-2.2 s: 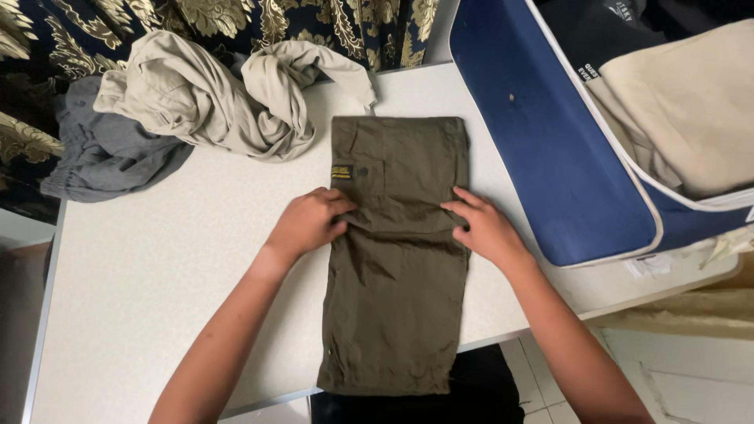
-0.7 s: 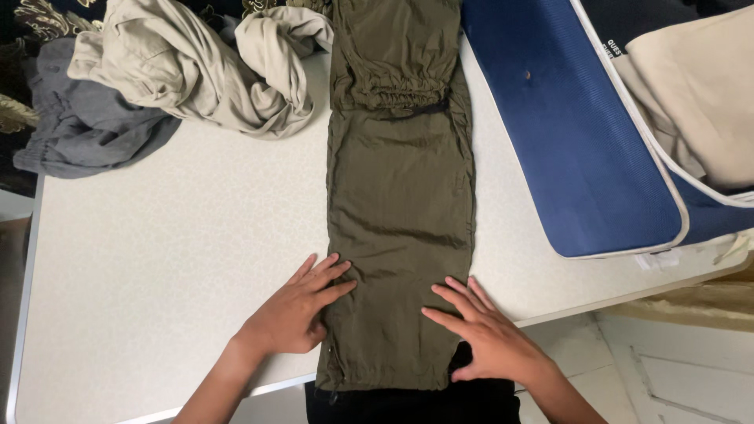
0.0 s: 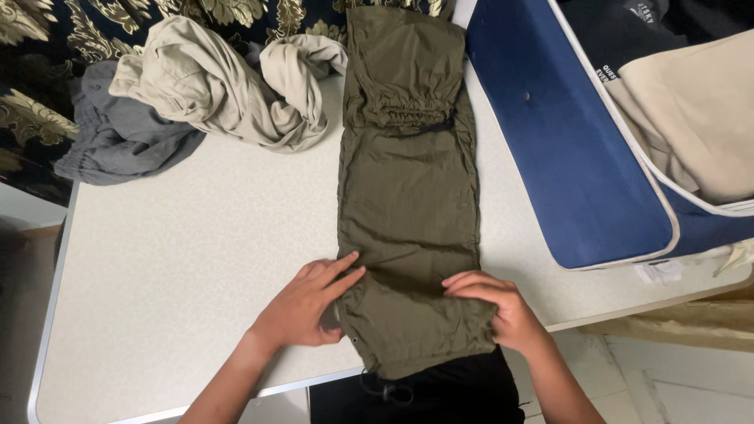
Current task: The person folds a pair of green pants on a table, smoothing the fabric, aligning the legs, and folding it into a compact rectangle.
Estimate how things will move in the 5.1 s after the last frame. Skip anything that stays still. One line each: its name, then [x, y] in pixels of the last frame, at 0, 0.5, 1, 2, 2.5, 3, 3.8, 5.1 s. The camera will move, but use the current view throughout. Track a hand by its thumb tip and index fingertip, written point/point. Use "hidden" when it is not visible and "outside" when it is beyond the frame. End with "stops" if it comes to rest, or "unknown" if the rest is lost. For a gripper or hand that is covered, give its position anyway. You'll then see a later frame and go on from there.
olive green pants: [409, 198] [412, 188] [421, 191] [410, 173] [411, 180] [418, 181] [414, 181] [357, 225]
left hand: [338, 331]/[363, 268] [364, 292]/[386, 256] [370, 281]/[393, 261] [364, 218]/[348, 193] [349, 264]/[342, 229] [414, 229]/[407, 194] [364, 203]/[364, 175] [374, 281]/[353, 247]
right hand: [463, 316]/[450, 296] [475, 315]/[466, 287] [517, 282]/[494, 246] [466, 223]/[477, 198] [469, 282]/[483, 258] [423, 228]/[433, 194] [467, 197]/[470, 173] [468, 200]/[488, 176]

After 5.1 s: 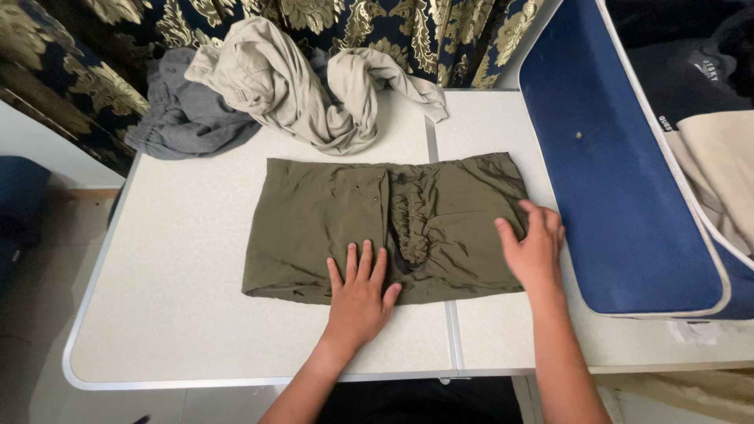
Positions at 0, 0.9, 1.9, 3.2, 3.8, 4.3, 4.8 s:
olive green pants: [389, 230] [399, 235] [396, 239] [398, 231] [388, 234] [411, 235] [358, 229]
left hand: [398, 288]/[382, 251] [263, 312]/[262, 286] [257, 315]/[253, 280] [307, 269]/[280, 236] [339, 257]/[330, 213] [424, 241]/[419, 212] [325, 190]/[352, 181]
right hand: [501, 224]/[526, 203] [258, 182]/[259, 163] [255, 216]/[257, 184] [321, 281]/[330, 232] [509, 245]/[537, 226] [549, 238]/[542, 215] [363, 228]/[364, 177]

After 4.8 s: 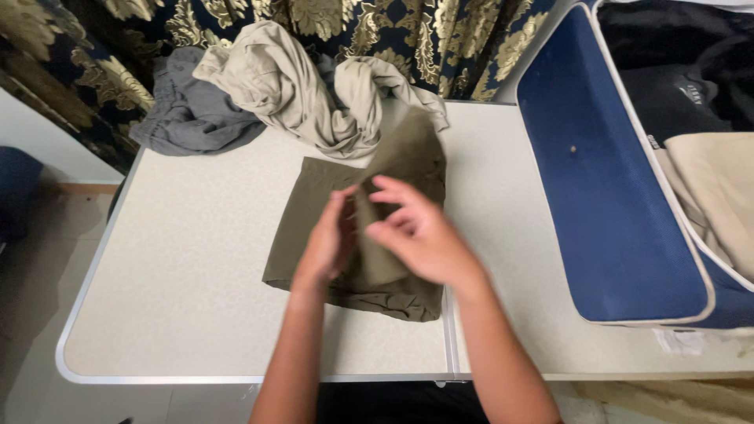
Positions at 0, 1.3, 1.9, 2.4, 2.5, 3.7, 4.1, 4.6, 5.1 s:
olive green pants: [368, 236] [383, 235] [381, 239] [367, 251] [382, 242] [429, 256] [422, 254] stops
left hand: [335, 196]/[360, 189] [336, 308]/[347, 263] [317, 308]/[330, 266] [387, 320]/[352, 299] [378, 309]/[350, 285] [353, 270]/[355, 257] [379, 190]/[374, 182] [382, 185]/[373, 182] [397, 174]/[381, 186]
right hand: [375, 234]/[376, 184] [456, 301]/[432, 262] [438, 300]/[435, 272] [438, 232]/[454, 222] [455, 248]/[467, 242] [506, 255]/[516, 238] [479, 184]/[485, 191] [479, 179]/[486, 188] [452, 180]/[457, 190]

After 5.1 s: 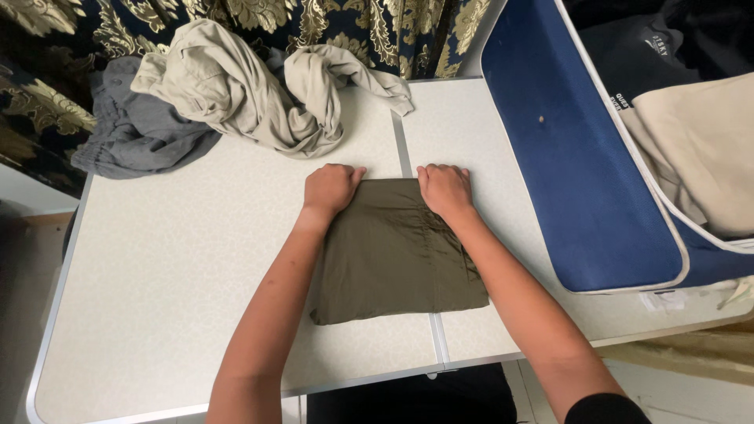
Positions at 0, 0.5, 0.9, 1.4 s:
left hand: [362, 170]/[348, 184] [391, 210]/[372, 180] [355, 198]/[334, 169] [337, 309]/[326, 310]
right hand: [421, 170]/[428, 179] [401, 219]/[418, 190] [407, 209]/[428, 181] [470, 297]/[489, 284]

